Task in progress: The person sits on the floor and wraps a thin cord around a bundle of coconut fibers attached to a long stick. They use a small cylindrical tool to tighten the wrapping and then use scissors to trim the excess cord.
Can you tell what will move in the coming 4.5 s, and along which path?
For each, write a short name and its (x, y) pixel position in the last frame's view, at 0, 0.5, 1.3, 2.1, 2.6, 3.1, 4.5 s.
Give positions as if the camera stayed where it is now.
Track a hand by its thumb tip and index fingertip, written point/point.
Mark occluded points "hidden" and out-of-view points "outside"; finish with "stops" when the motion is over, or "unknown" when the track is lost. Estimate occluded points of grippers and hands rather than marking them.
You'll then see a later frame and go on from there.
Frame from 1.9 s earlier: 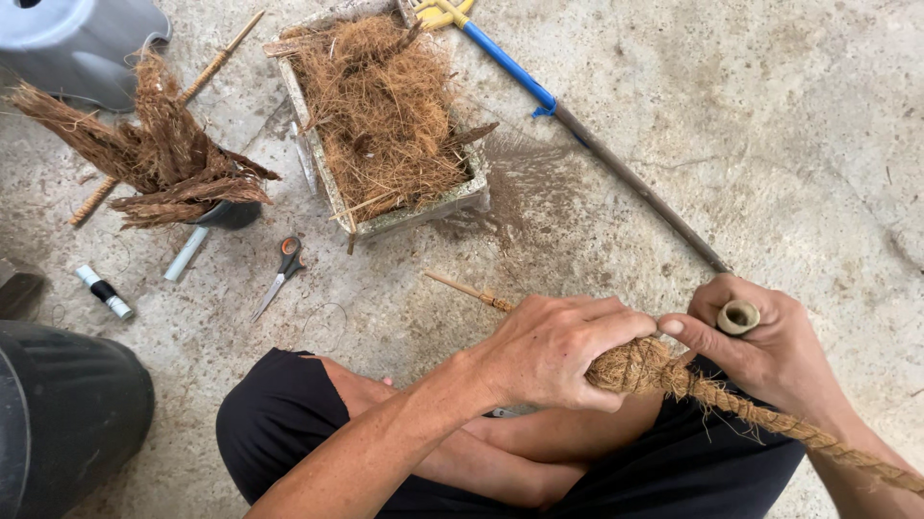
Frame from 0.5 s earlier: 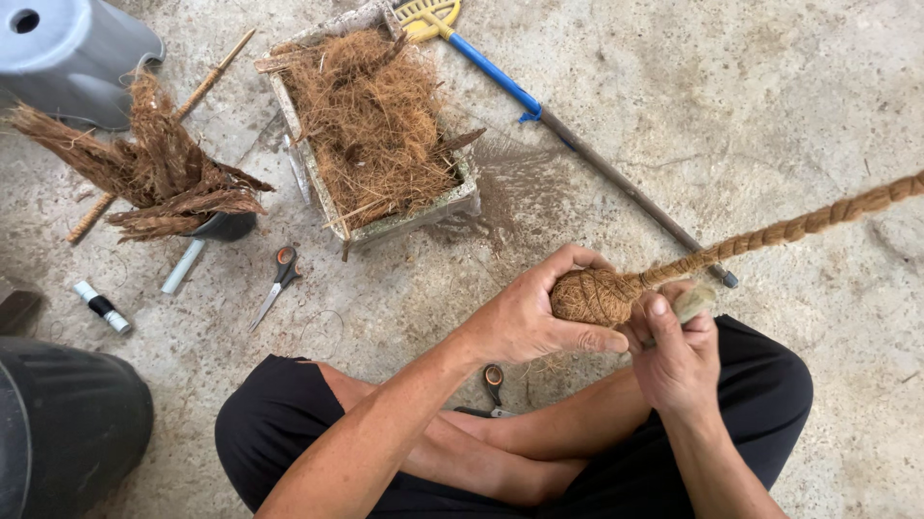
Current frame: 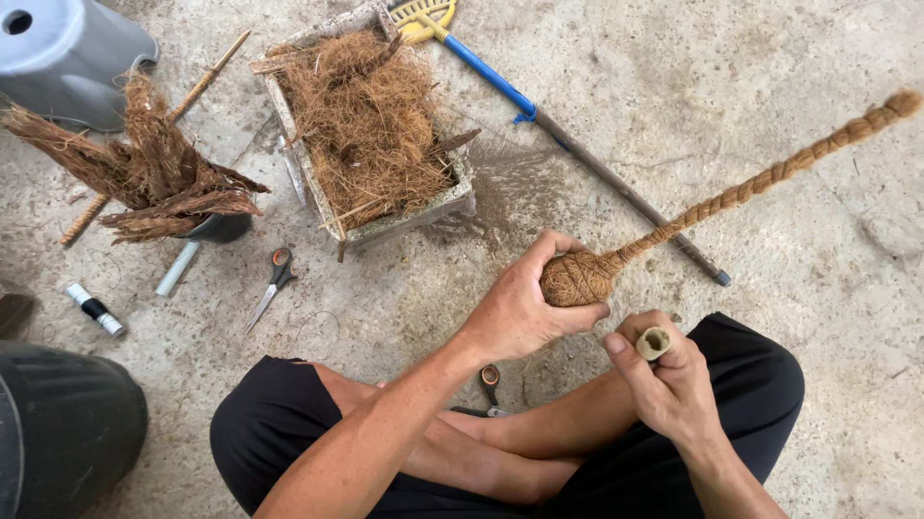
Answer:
stick wrapped with coconut fiber bundle: (582, 277) (584, 274) (580, 294) (615, 381) (620, 376) (606, 335) (575, 266)
pale tube spool of black thread: (653, 346) (644, 354) (603, 406) (676, 338) (706, 303) (678, 323) (607, 363)
left hand: (607, 314)/(585, 256) (612, 311)/(596, 257) (583, 324)/(578, 273) (587, 418)/(616, 369) (608, 423)/(627, 327) (609, 386)/(632, 316) (581, 305)/(559, 246)
right hand: (613, 340)/(624, 350) (608, 350)/(617, 362) (598, 411)/(604, 389) (623, 365)/(652, 339) (653, 326)/(677, 324) (635, 326)/(646, 328) (575, 351)/(596, 359)

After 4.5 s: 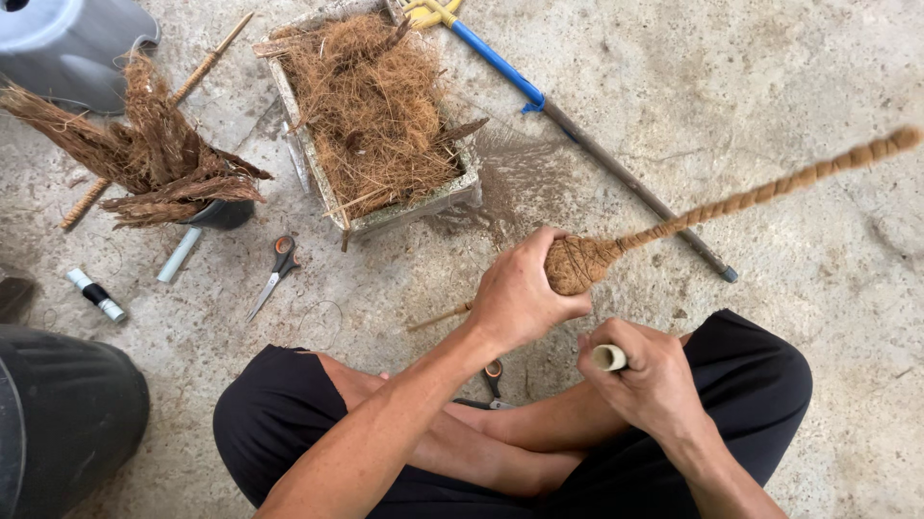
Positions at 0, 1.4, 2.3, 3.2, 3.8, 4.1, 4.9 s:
stick wrapped with coconut fiber bundle: (580, 261) (567, 252) (615, 353) (602, 309) (557, 248) (514, 211) (518, 219)
pale tube spool of black thread: (611, 359) (565, 393) (634, 320) (668, 263) (692, 256) (694, 278) (683, 278)
left hand: (586, 301)/(564, 241) (567, 282)/(539, 230) (577, 329)/(591, 309) (600, 378)/(609, 295) (568, 307)/(581, 239) (535, 259)/(546, 207) (536, 267)/(540, 205)
right hand: (578, 347)/(599, 355) (574, 387)/(584, 374) (616, 331)/(627, 311) (629, 274)/(646, 284) (644, 262)/(666, 277) (643, 271)/(663, 297) (631, 282)/(621, 274)

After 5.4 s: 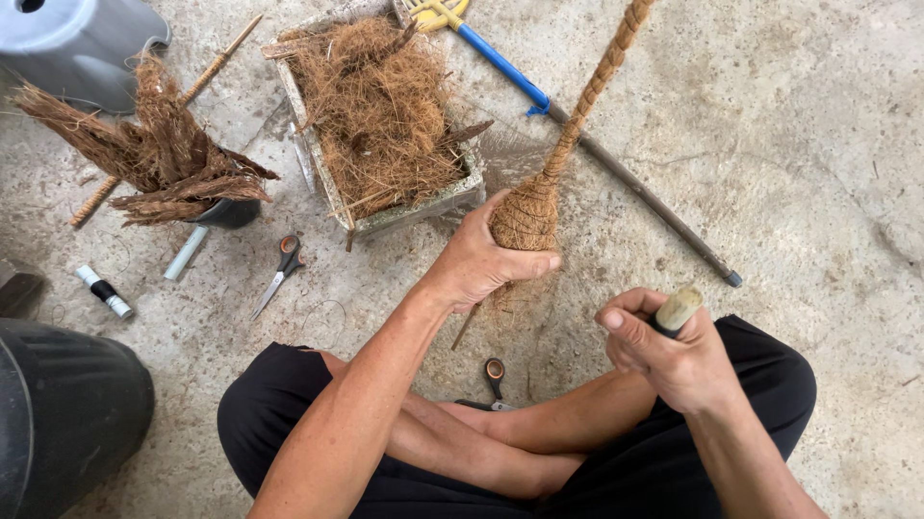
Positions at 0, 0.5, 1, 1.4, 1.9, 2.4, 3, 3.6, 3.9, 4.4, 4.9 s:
stick wrapped with coconut fiber bundle: (527, 216) (549, 226) (589, 257) (624, 329) (612, 331) (620, 355) (603, 295) (560, 236) (558, 238) (563, 249) (561, 250)
pale tube spool of black thread: (673, 314) (623, 342) (571, 335) (594, 316) (638, 295) (676, 286) (668, 285) (660, 283) (665, 280) (644, 260) (634, 265)
left hand: (555, 264)/(546, 202) (586, 278)/(540, 201) (569, 309)/(561, 250) (579, 347)/(587, 288) (592, 361)/(588, 285) (603, 393)/(637, 312) (603, 353)/(606, 261) (575, 284)/(571, 248) (567, 277)/(574, 246) (567, 287)/(591, 252) (558, 286)/(595, 248)
right hand: (612, 317)/(605, 321) (567, 334)/(569, 331) (560, 342)/(548, 312) (603, 279)/(590, 280) (622, 309)/(610, 282) (632, 308)/(632, 305) (624, 290)/(621, 275) (717, 270)/(647, 250) (701, 268)/(660, 241) (679, 258)/(658, 235) (667, 252)/(630, 241)

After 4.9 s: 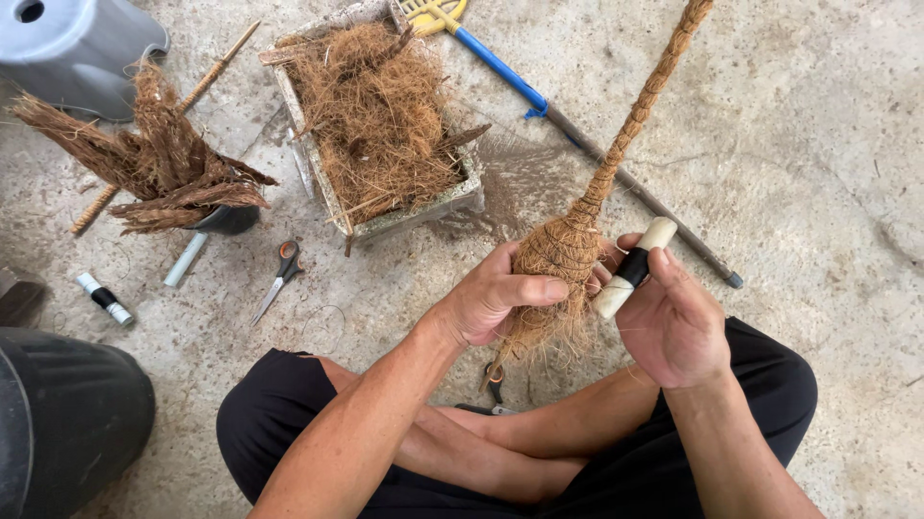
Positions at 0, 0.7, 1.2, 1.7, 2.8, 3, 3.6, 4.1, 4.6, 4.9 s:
stick wrapped with coconut fiber bundle: (559, 254) (566, 252) (572, 260) (573, 267) (618, 369) (612, 356) (581, 278) (581, 279) (615, 375) (624, 358)
pale tube spool of black thread: (634, 267) (643, 272) (646, 280) (641, 316) (677, 272) (660, 296) (643, 361) (603, 430) (655, 294) (663, 302)
left hand: (556, 290)/(593, 250) (572, 302)/(579, 268) (580, 309)/(580, 268) (565, 316)/(554, 267) (571, 406)/(604, 342) (577, 397)/(602, 325) (588, 340)/(567, 256) (552, 317)/(544, 257) (564, 388)/(590, 330) (583, 407)/(612, 319)
right hand: (667, 253)/(629, 242) (663, 262)/(639, 246) (632, 284)/(637, 262) (612, 323)/(619, 316) (642, 301)/(670, 307) (629, 308)/(644, 323) (600, 359)/(619, 362) (596, 445)/(607, 424) (632, 330)/(655, 319) (634, 312)/(641, 324)

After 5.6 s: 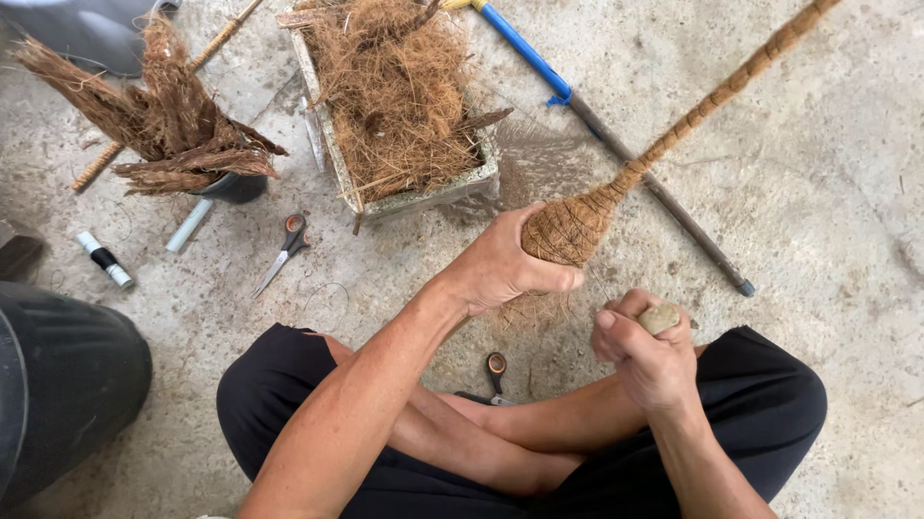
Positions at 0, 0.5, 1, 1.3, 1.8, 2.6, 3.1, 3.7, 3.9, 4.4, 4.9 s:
stick wrapped with coconut fiber bundle: (569, 231) (571, 227) (612, 303) (596, 353) (629, 380) (613, 282) (592, 251) (618, 266) (623, 264) (603, 232) (596, 246)
pale tube spool of black thread: (657, 321) (662, 350) (605, 389) (628, 352) (669, 305) (657, 302) (651, 300) (667, 311) (667, 312) (672, 312) (589, 376)
left hand: (575, 284)/(582, 239) (579, 276)/(578, 247) (560, 286)/(577, 283) (586, 319)/(593, 297) (603, 412)/(624, 332) (611, 336)/(614, 264) (607, 311)/(587, 245) (618, 349)/(615, 252) (624, 319)/(621, 257) (604, 278)/(600, 221) (595, 291)/(574, 207)
right hand: (607, 317)/(631, 339) (607, 340)/(631, 366) (600, 396)/(603, 374) (617, 348)/(620, 333) (634, 341)/(648, 338) (642, 285)/(629, 274) (612, 299)/(631, 306) (621, 304)/(625, 260) (627, 301)/(623, 267) (637, 307)/(640, 315) (580, 381)/(594, 365)

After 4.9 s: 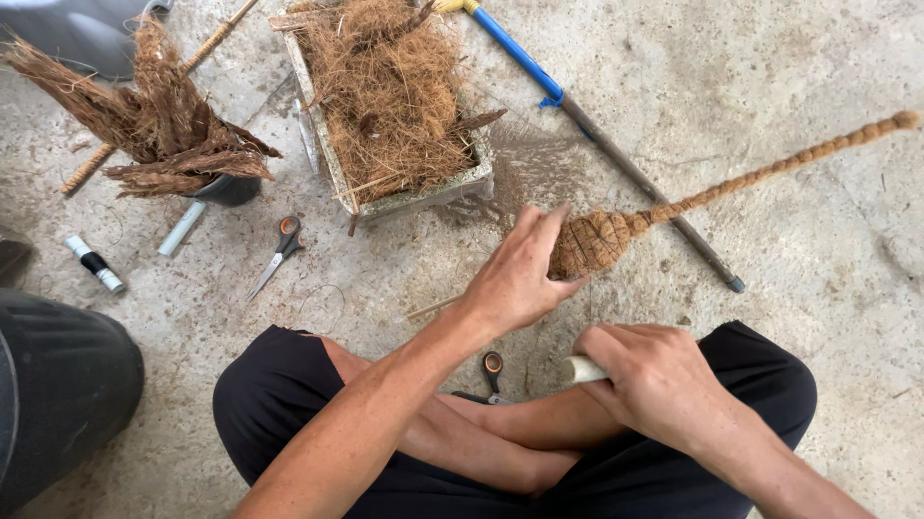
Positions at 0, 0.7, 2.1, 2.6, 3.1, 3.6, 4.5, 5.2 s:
stick wrapped with coconut fiber bundle: (592, 242) (623, 345) (602, 250) (572, 211) (587, 240) (601, 337) (599, 256) (556, 249)
pale tube spool of black thread: (588, 369) (614, 329) (652, 279) (666, 315) (588, 350) (599, 310) (657, 262) (593, 342)
left hand: (591, 287)/(569, 204) (575, 322)/(587, 307) (598, 309)/(597, 243) (580, 268)/(570, 220) (580, 286)/(569, 242) (556, 318)/(574, 313) (591, 320)/(602, 238) (560, 299)/(537, 233)
right hand: (579, 375)/(592, 359) (622, 342)/(606, 312) (624, 278)/(641, 287) (613, 316)/(647, 333) (576, 351)/(583, 337) (595, 315)/(582, 302) (639, 263)/(629, 267) (569, 355)/(579, 352)

